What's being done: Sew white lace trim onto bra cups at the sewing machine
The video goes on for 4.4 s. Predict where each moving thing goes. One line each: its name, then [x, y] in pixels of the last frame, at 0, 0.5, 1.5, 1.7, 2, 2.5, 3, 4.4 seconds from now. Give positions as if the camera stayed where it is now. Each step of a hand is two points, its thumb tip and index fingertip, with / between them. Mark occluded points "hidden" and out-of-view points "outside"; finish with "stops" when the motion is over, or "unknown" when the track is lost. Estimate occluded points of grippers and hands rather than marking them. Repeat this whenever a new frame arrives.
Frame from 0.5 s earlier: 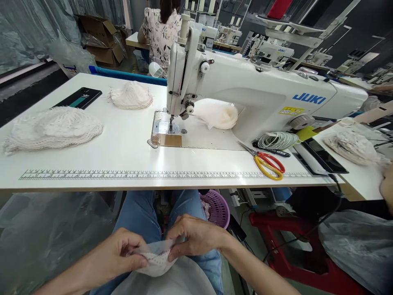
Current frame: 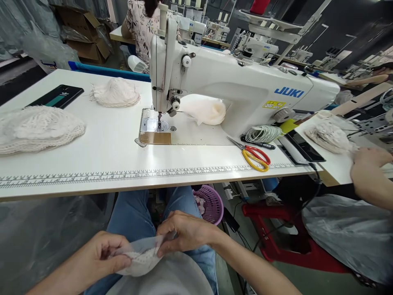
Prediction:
white lace-trimmed bra cup: [142, 256] [128, 212] [146, 243] [149, 243] [149, 248] [144, 258] [147, 254] [148, 250]
left hand: [135, 256]/[126, 271] [139, 208]/[140, 212] [140, 233]/[131, 256] [140, 248]/[134, 255] [138, 240]/[136, 259] [139, 252]/[141, 267] [134, 257]/[134, 274] [140, 267]/[133, 270]
right hand: [157, 258]/[158, 251] [121, 250]/[129, 213] [151, 244]/[151, 245] [155, 240]/[154, 241] [159, 247]/[157, 242] [151, 259]/[153, 247] [157, 244]/[161, 240] [150, 245]/[155, 243]

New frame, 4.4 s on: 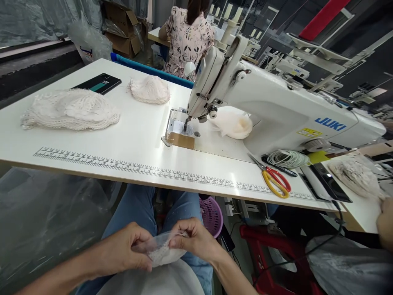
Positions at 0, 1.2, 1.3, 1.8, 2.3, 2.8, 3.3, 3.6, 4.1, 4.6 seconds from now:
white lace-trimmed bra cup: [162, 251] [157, 263] [157, 264] [158, 256] [158, 259] [153, 263] [160, 261] [158, 262] [158, 259] [158, 258]
left hand: [152, 266]/[145, 267] [149, 272]/[146, 279] [149, 271]/[144, 278] [146, 266]/[142, 275] [147, 263]/[144, 278] [138, 271]/[144, 277] [157, 265]/[147, 274] [153, 271]/[146, 271] [154, 260]/[145, 267] [157, 253]/[147, 263]
right hand: [167, 247]/[168, 245] [165, 273]/[164, 258] [166, 267]/[167, 256] [164, 251]/[169, 249] [167, 251]/[171, 248] [163, 258]/[166, 255] [164, 267]/[166, 255] [159, 272]/[162, 256] stops

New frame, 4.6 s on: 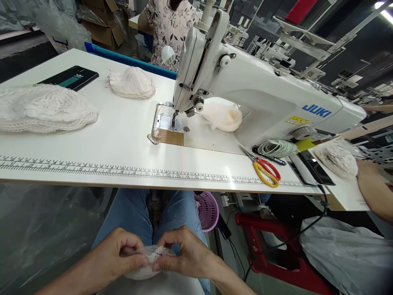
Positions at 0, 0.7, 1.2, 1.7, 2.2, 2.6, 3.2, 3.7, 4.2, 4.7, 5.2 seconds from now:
white lace-trimmed bra cup: [149, 263] [149, 267] [153, 268] [154, 266] [158, 261] [156, 264] [157, 265] [156, 265] [153, 265] [153, 267] [157, 271]
left hand: [148, 258]/[138, 269] [140, 274]/[142, 277] [153, 266]/[133, 267] [155, 264]/[134, 264] [148, 267]/[145, 274] [147, 267]/[140, 272] [153, 262]/[143, 277] [149, 266]/[137, 276] [143, 268]/[142, 283] [143, 271]/[142, 281] [143, 275]/[143, 280]
right hand: [148, 276]/[154, 259] [155, 272]/[155, 261] [152, 277]/[156, 261] [156, 273]/[157, 260] [166, 265]/[166, 257] [159, 273]/[161, 261] [158, 278]/[159, 262] [162, 272]/[158, 264] [158, 284]/[160, 266] [157, 276]/[157, 264] [166, 271]/[163, 262]

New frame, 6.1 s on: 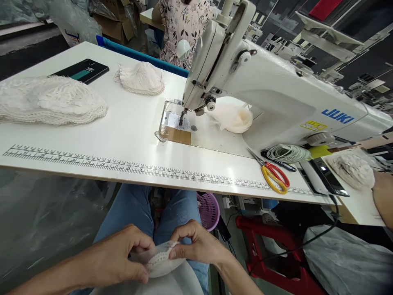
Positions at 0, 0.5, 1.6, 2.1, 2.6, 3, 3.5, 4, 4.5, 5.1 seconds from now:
white lace-trimmed bra cup: [160, 261] [159, 259] [159, 264] [165, 263] [171, 261] [176, 259] [168, 264] [173, 261] stops
red and yellow scissors: [271, 172] [271, 172] [271, 172] [271, 172] [269, 174] [240, 244] [199, 264] stops
left hand: [146, 277]/[149, 273] [154, 271]/[147, 272] [171, 259]/[154, 264] unknown
right hand: [167, 262]/[166, 255] [166, 259]/[165, 254] [162, 269]/[164, 260] unknown

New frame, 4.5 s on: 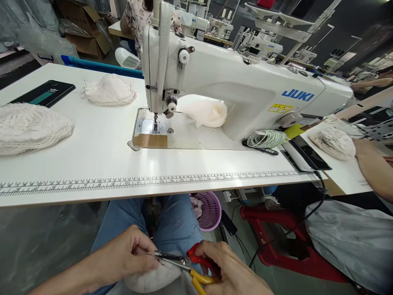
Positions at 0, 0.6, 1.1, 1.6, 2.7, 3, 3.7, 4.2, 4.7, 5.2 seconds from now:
white lace-trimmed bra cup: [155, 275] [154, 275] [153, 278] [154, 275] [152, 271] [148, 270] [149, 284] [151, 278] stops
red and yellow scissors: [192, 266] [193, 266] [191, 268] [190, 269] [230, 160] [235, 157] stops
left hand: [166, 263]/[144, 278] [164, 266]/[155, 276] [162, 267]/[149, 278] [163, 264]/[149, 277] [159, 257]/[158, 264] [158, 254]/[156, 264] [153, 277]/[153, 281] [150, 278]/[153, 277] [150, 279]/[151, 279] [146, 274]/[149, 278]
right hand: outside/[195, 261] [206, 293]/[194, 258] outside/[193, 264] outside/[193, 266] [233, 163]/[231, 159] [220, 184]/[215, 179] [152, 287]/[162, 271] [152, 281]/[161, 268] [151, 281]/[158, 267] [166, 259]/[171, 255]

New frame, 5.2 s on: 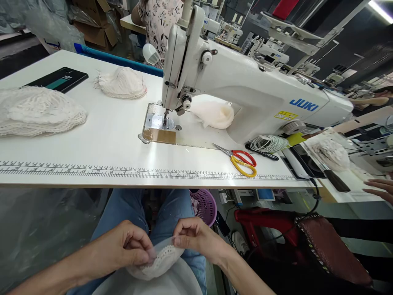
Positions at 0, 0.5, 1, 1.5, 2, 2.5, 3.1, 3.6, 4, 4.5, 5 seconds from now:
white lace-trimmed bra cup: [160, 260] [164, 254] [165, 235] [108, 125] [126, 85] [121, 81] stops
white lace-trimmed bra cup: [37, 107] [37, 107] [37, 107] [37, 107] [37, 107] [37, 107] [37, 107] [20, 112] [23, 113] [77, 167] [148, 243]
left hand: [154, 258]/[155, 262] [150, 259]/[153, 265] [135, 247]/[136, 252] unknown
right hand: [173, 245]/[175, 244] [181, 234]/[183, 237] [176, 224]/[182, 228] [112, 74]/[120, 90] [136, 63]/[140, 63] [98, 77]/[98, 76] [53, 90]/[65, 95] [68, 100]/[51, 93] [59, 102]/[48, 100] [48, 164]/[91, 152] [142, 270]/[161, 236]

